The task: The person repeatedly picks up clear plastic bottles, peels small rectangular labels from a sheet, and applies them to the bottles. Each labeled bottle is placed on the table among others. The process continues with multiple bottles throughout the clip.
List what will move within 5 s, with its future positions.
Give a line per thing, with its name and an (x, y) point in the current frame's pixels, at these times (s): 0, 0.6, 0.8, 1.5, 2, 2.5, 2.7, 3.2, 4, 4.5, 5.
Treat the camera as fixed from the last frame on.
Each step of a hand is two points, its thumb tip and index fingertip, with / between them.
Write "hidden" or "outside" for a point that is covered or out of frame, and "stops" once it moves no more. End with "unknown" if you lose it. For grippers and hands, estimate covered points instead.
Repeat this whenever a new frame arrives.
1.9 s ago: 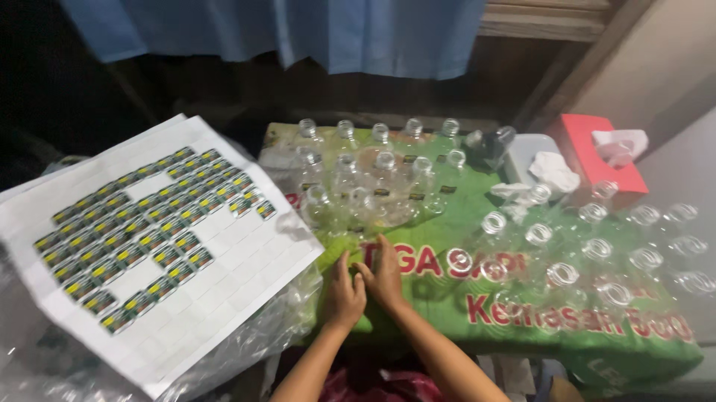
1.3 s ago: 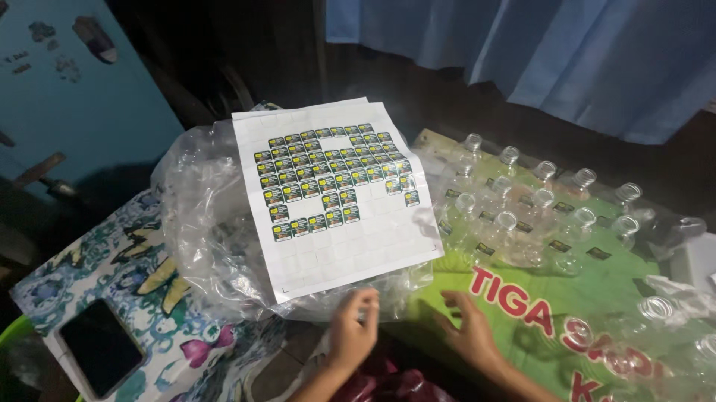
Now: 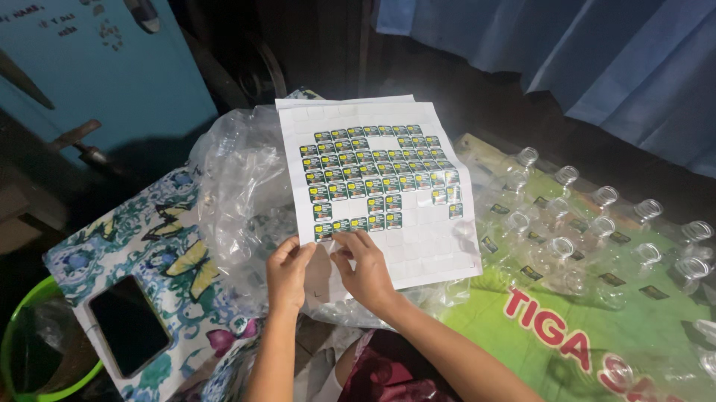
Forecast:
small green and yellow label: (323, 232) (323, 229) (324, 230) (370, 236) (415, 270) (495, 331) (542, 366) (611, 390) (608, 390) (602, 377) (605, 367)
clear plastic bottle: (663, 369) (663, 369) (663, 369) (663, 369) (663, 369) (663, 369) (663, 369) (663, 369) (640, 343) (551, 358) (524, 397)
left hand: (312, 244)/(312, 238) (313, 241)/(313, 240) (313, 242)/(312, 242) (318, 245)/(311, 242) (407, 279)/(408, 283) (493, 334)/(490, 331) (533, 358)/(530, 355) (602, 378)/(605, 362) (658, 363)/(656, 317) (572, 342)/(593, 329) (535, 357)/(567, 360)
right hand: (337, 255)/(335, 235) (332, 252)/(332, 233) (328, 245)/(328, 233) (366, 247)/(367, 240) (424, 296)/(427, 285) (508, 348)/(512, 343) (561, 372)/(558, 375) (632, 400)/(628, 398) (625, 396)/(625, 397) (618, 390)/(618, 387) outside/(612, 375)

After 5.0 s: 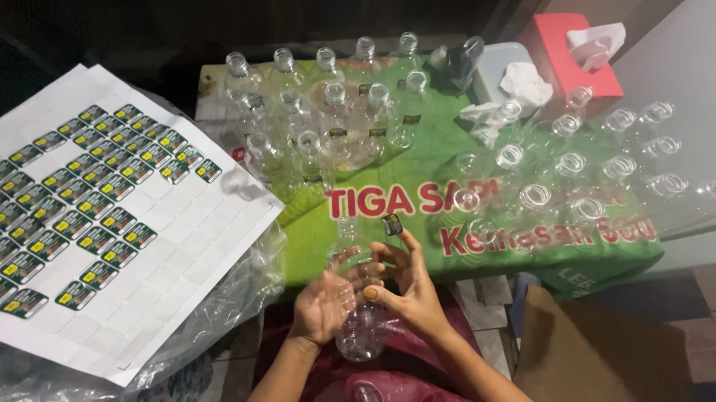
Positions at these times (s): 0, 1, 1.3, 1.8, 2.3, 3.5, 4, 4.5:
small green and yellow label: (393, 224) (389, 232) (380, 230) (390, 223) (390, 224) (381, 230) (386, 230) (392, 247)
clear plastic bottle: (357, 297) (357, 307) (352, 305) (358, 306) (363, 304) (352, 306) (350, 298) (347, 308)
left hand: (324, 274)/(361, 246) (331, 272)/(363, 261) (326, 261)/(367, 260) (336, 272)/(363, 259) (350, 276)/(362, 249) (361, 291)/(348, 248) (351, 288)/(345, 250) (349, 289)/(344, 250)
right hand: (370, 292)/(396, 229) (374, 283)/(394, 236) (370, 299)/(389, 234) (373, 290)/(395, 228) (368, 289)/(397, 229) (371, 281)/(390, 233) (378, 281)/(392, 234) (402, 261)/(401, 248)

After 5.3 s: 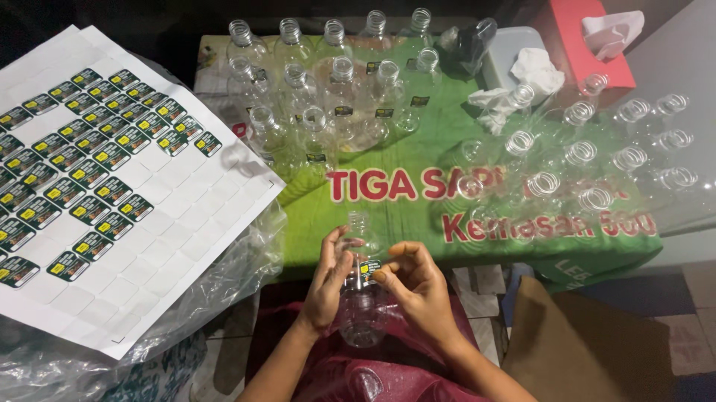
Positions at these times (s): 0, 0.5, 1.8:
left hand: (347, 255)/(348, 227) (351, 267)/(349, 228) (359, 281)/(351, 230)

